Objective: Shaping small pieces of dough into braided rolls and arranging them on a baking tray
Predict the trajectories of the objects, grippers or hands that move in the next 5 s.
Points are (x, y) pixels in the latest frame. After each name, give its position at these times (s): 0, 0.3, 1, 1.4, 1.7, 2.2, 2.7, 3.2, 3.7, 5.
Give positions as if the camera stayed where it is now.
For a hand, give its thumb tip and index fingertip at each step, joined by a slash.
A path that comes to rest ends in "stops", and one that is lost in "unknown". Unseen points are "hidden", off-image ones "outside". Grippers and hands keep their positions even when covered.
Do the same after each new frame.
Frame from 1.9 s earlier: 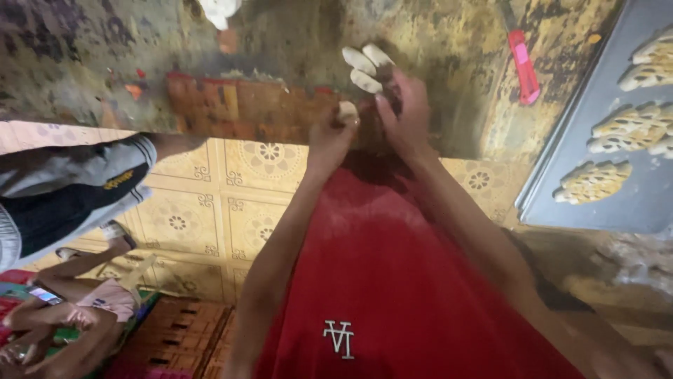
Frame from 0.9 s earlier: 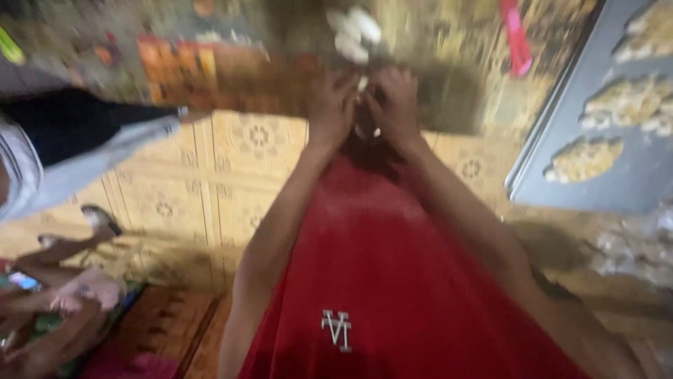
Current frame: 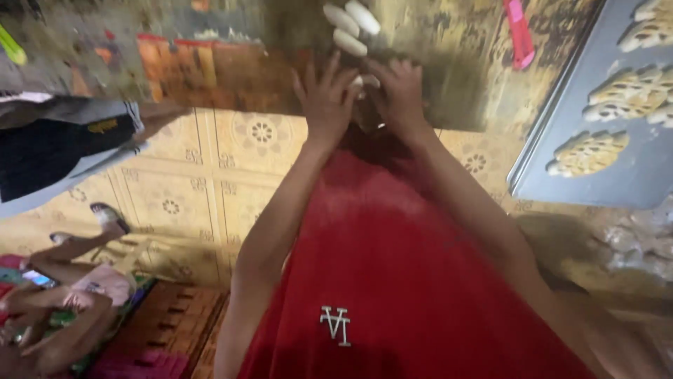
small dough piece: (364, 82) (362, 83) (358, 90) (371, 48) (368, 43) stops
small dough piece: hidden hidden hidden hidden hidden (294, 25) (309, 56) (358, 77) (357, 82) (357, 103)
left hand: (357, 81)/(356, 67) (362, 86)/(363, 66) (360, 86)/(356, 58) (327, 52)/(331, 40) outside (287, 15)/(288, 4) (304, 43)/(304, 43) (352, 81)/(353, 68) (353, 97)/(352, 75) (354, 98)/(354, 73)
right hand: (374, 83)/(363, 63) (376, 83)/(370, 76) (364, 99)/(364, 87) (373, 46)/(370, 26) (390, 39)/(392, 37) outside outside (365, 106)/(356, 77) (361, 89)/(358, 81) (351, 99)/(351, 85)

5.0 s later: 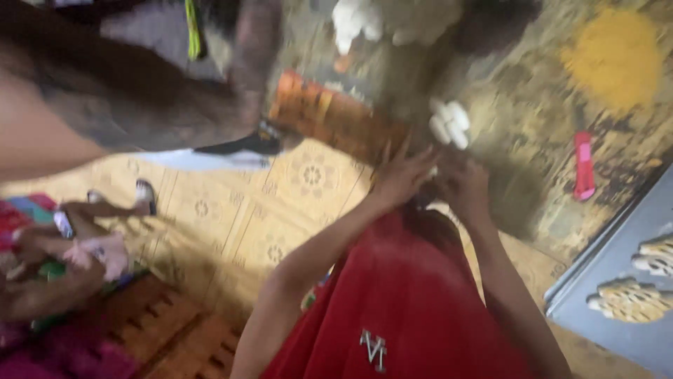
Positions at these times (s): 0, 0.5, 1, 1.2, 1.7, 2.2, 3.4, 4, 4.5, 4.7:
small dough piece: (432, 171) (431, 168) (434, 138) stops
small dough piece: hidden hidden hidden hidden (406, 92) (415, 103) (425, 156) (425, 165) stops
left hand: (434, 165)/(442, 147) (438, 166)/(449, 149) (415, 162)/(420, 145) (372, 103)/(367, 91) (406, 94)/(405, 90) (418, 105)/(418, 102) (419, 168)/(420, 154) (423, 167)/(424, 156) (429, 175)/(428, 163) (427, 178)/(431, 163)
right hand: (436, 164)/(440, 154) (448, 170)/(446, 160) (444, 143)/(446, 142) (450, 147)/(457, 137) (464, 41)/(475, 22) (454, 41)/(458, 44) (423, 166)/(425, 161) (428, 165)/(432, 163) (432, 174)/(434, 166) (436, 175)/(436, 167)

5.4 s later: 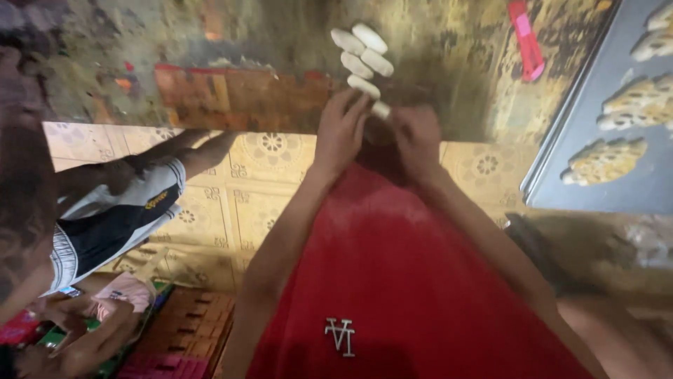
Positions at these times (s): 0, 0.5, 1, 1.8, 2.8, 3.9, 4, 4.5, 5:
red utility knife: (525, 40) (525, 40) (461, 84) (390, 116) hidden hidden hidden hidden hidden
small dough piece: (380, 108) (388, 75) hidden hidden hidden hidden hidden hidden hidden
left hand: (363, 114)/(365, 93) (384, 111)/(378, 70) (380, 68)/(377, 29) (376, 79)/(378, 45) (358, 66)/(361, 38) (353, 77)/(353, 50) (348, 74)/(349, 45) (352, 80)/(350, 51) (347, 76)/(344, 48)
right hand: (384, 118)/(386, 112) (450, 75)/(452, 77) (452, 88)/(452, 79) (386, 121)/(385, 85) (377, 98)/(371, 57) (376, 124)/(363, 90) (367, 99)/(355, 56) (363, 140)/(365, 103) (356, 103)/(353, 71)

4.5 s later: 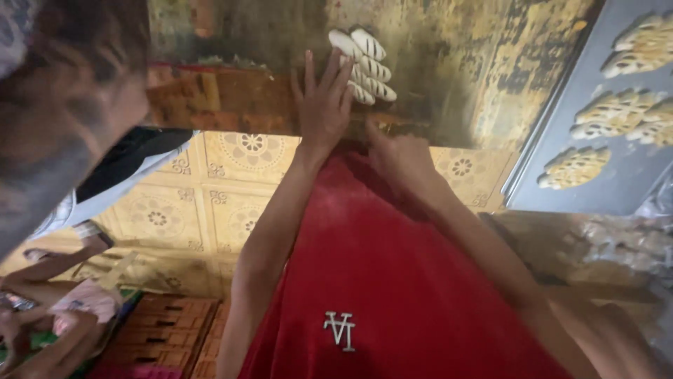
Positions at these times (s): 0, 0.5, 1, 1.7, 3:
cluster of dough rolls: (363, 66) (363, 66) (376, 69) (447, 36) (581, 55)
left hand: (351, 85)/(350, 56) (347, 81)/(345, 54) (366, 97)/(372, 29) (476, 24)/(461, 6) (602, 33)/(617, 19)
right hand: (363, 144)/(366, 108) (356, 108)/(353, 76) (451, 93)/(485, 59) (443, 75)/(479, 33) (588, 142)/(606, 129)

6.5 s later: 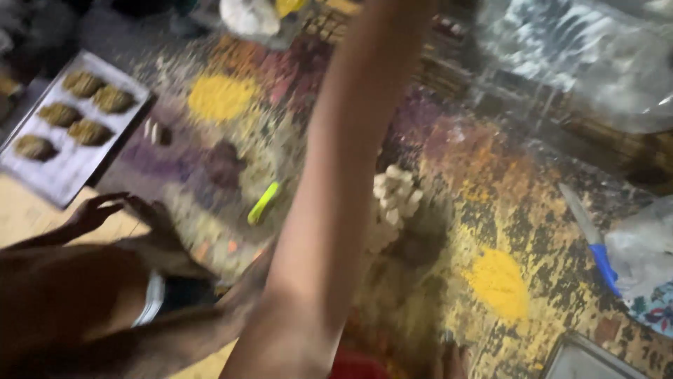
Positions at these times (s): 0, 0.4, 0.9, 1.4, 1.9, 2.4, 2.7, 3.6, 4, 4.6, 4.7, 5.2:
red utility knife: hidden hidden (444, 360) (491, 372) stops
small dough piece: hidden hidden hidden hidden (380, 271) (410, 249) (409, 293) (408, 314) (403, 325) (406, 322) (405, 324) (403, 316)
left hand: (448, 11)/(443, 21) (442, 256)/(438, 244) (414, 338)/(417, 332) (390, 227)/(395, 215) (395, 275)/(393, 258) (415, 252)/(412, 251) (416, 300)/(415, 297) (409, 332)/(414, 324) (409, 333)/(413, 318) (418, 338)/(417, 328) (414, 336)/(417, 323) (372, 287)/(376, 277)
right hand: (451, 356)/(468, 340) (455, 361)/(470, 349) outside/(473, 372) (471, 348)/(476, 341) (418, 267)/(422, 261) (424, 267)/(419, 271) (433, 315)/(431, 310) (418, 330)/(421, 329) (422, 339)/(418, 335) (426, 342)/(422, 330) (425, 340)/(422, 328) (415, 332)/(417, 324)

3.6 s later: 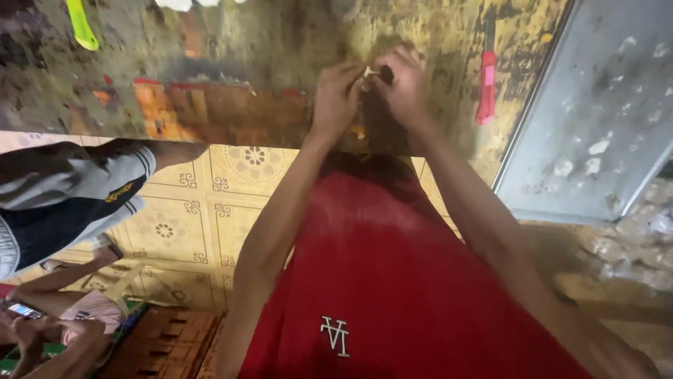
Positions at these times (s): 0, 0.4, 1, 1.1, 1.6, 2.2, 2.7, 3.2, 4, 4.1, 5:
small dough piece: (369, 74) (368, 90) (370, 85) (370, 87) (360, 77) (330, 42) stops
small dough piece: hidden hidden hidden hidden hidden outside (310, 66) (355, 89) (358, 95) (354, 117) (354, 111)
left hand: (363, 85)/(365, 72) (365, 88)/(363, 65) (375, 86)/(372, 75) (372, 88)/(372, 69) (289, 49)/(285, 31) outside (316, 67)/(316, 61) (358, 100)/(353, 87) (352, 100)/(352, 80) (352, 113)/(356, 101) (353, 109)/(353, 98)
right hand: (373, 77)/(377, 73) (382, 85)/(374, 82) (391, 88)/(380, 75) (386, 85)/(377, 70) (365, 77)/(364, 65) outside outside/(350, 4) (357, 117)/(357, 100) (360, 101)/(365, 102) (365, 108)/(361, 103) (364, 112)/(358, 101)

